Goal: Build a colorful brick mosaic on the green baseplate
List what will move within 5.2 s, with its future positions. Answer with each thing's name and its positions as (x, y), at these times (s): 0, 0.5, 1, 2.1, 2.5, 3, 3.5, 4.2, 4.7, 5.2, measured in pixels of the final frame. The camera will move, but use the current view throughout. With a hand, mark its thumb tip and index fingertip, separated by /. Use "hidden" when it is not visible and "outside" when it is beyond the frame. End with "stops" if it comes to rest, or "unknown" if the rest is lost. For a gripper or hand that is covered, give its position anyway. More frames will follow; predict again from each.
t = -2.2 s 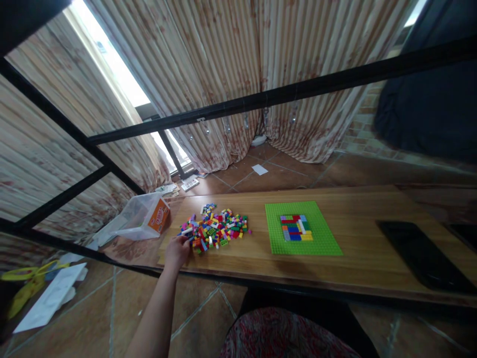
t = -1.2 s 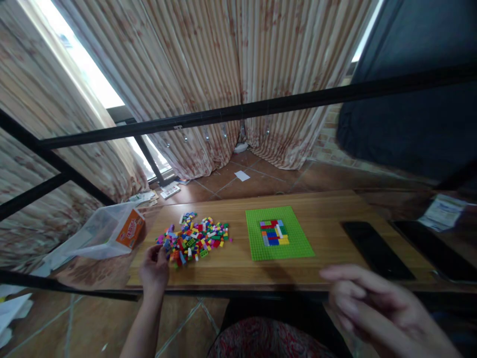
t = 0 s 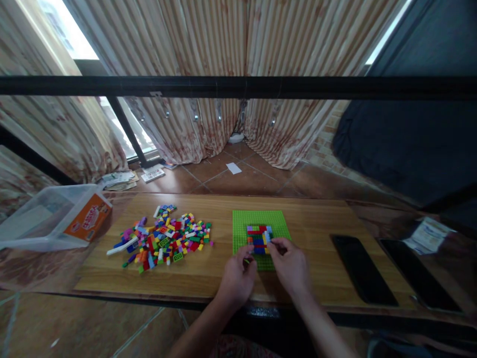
left hand: (255, 263)/(256, 249) (262, 264)/(270, 243) (262, 263)/(264, 242) (271, 264)/(265, 245) (272, 264)/(265, 245) (266, 250)/(265, 248) (265, 244)/(263, 246) (267, 249)/(264, 245) stops
right hand: (269, 243)/(269, 243) (266, 239)/(265, 238) (266, 239)/(262, 235) (264, 233)/(265, 230) stops

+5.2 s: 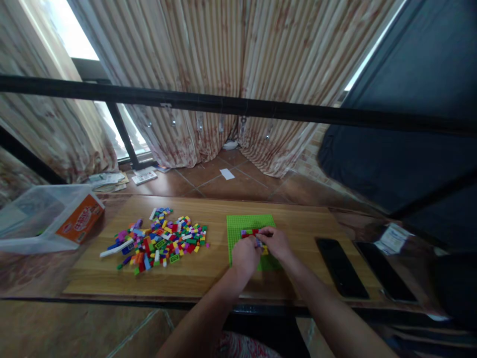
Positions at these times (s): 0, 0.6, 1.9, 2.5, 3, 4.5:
long white brick: (125, 244) (125, 244) (123, 246) (256, 262) (261, 250) (262, 250)
left hand: (259, 250)/(259, 249) (216, 292)/(217, 297) (114, 254)/(117, 253) (246, 265)/(250, 266) (257, 251)/(258, 253) (251, 257)/(259, 249)
right hand: (257, 234)/(258, 234) (262, 244)/(265, 242) (270, 259)/(270, 254) (268, 268)/(262, 257) (270, 251)/(266, 250) (272, 240)/(269, 249)

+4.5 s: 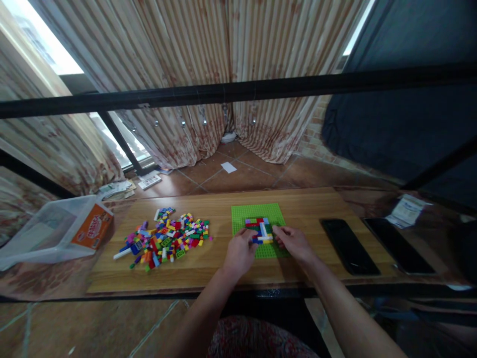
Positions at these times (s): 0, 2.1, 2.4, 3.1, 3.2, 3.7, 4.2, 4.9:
pale blue-gray brick: hidden hidden hidden hidden hidden (143, 240) (254, 231) (258, 230)
left hand: (254, 245)/(260, 238) (115, 265)/(120, 263) (116, 266)/(121, 264) (138, 252)/(140, 244) (138, 250)/(141, 245) (149, 244)/(151, 240) (254, 233)/(250, 241) (255, 224)/(254, 234)

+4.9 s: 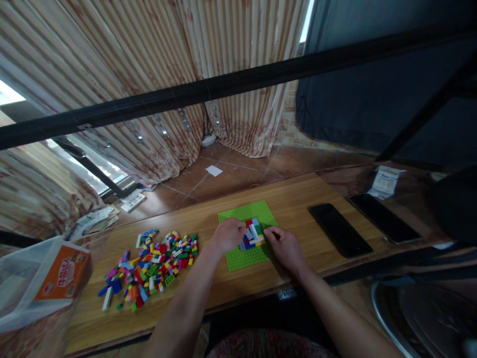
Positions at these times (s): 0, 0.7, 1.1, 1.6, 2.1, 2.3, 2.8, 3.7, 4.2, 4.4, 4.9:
left hand: (244, 229)/(245, 240) (247, 232)/(251, 236) (248, 236)/(251, 235) (247, 237)/(248, 235) (244, 238)/(247, 237) (233, 249)/(240, 249) (247, 261)/(246, 245) (249, 259)/(245, 241) (250, 258)/(245, 239) (249, 259)/(249, 236) (248, 251)/(251, 238)
right hand: (266, 230)/(264, 237) (266, 231)/(264, 237) (263, 234)/(263, 237) (262, 235)/(262, 237) (266, 233)/(265, 240) (267, 233)/(265, 236) (253, 245)/(249, 234) (253, 248)/(248, 236) (259, 249)/(252, 235) (257, 249)/(250, 235) (255, 241)/(249, 236)

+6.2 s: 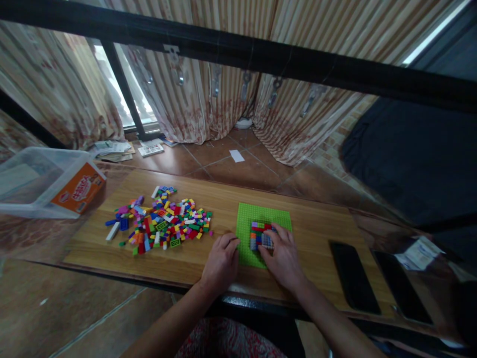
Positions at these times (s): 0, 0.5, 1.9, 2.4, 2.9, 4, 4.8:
long white brick: (113, 231) (113, 231) (113, 231) (112, 232) (166, 253) (270, 244) (269, 243)
left hand: (236, 250)/(243, 243) (237, 251)/(243, 245) (127, 274)/(132, 274) (108, 239)/(107, 240) (161, 261)/(156, 260) (262, 245)/(264, 248) (259, 241)/(261, 242)
right hand: (262, 244)/(263, 234) (262, 247)/(264, 236) (273, 270)/(278, 254) (273, 268)/(275, 256) (284, 270)/(281, 259) (279, 245)/(275, 245) (275, 246)/(275, 243)

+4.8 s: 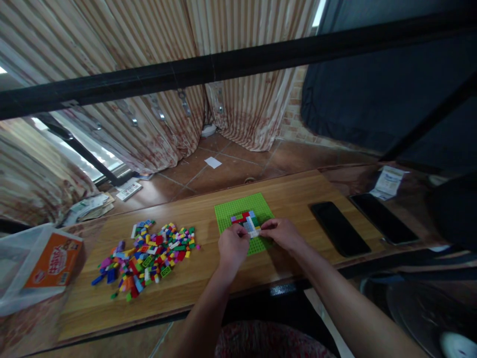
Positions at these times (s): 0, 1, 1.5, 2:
left hand: (245, 235)/(247, 236) (207, 279)/(210, 281) (208, 272)/(212, 273) (209, 273)/(214, 275)
right hand: (260, 233)/(260, 231) (270, 238)/(268, 236) (269, 241)/(267, 239) (268, 245)/(269, 240)

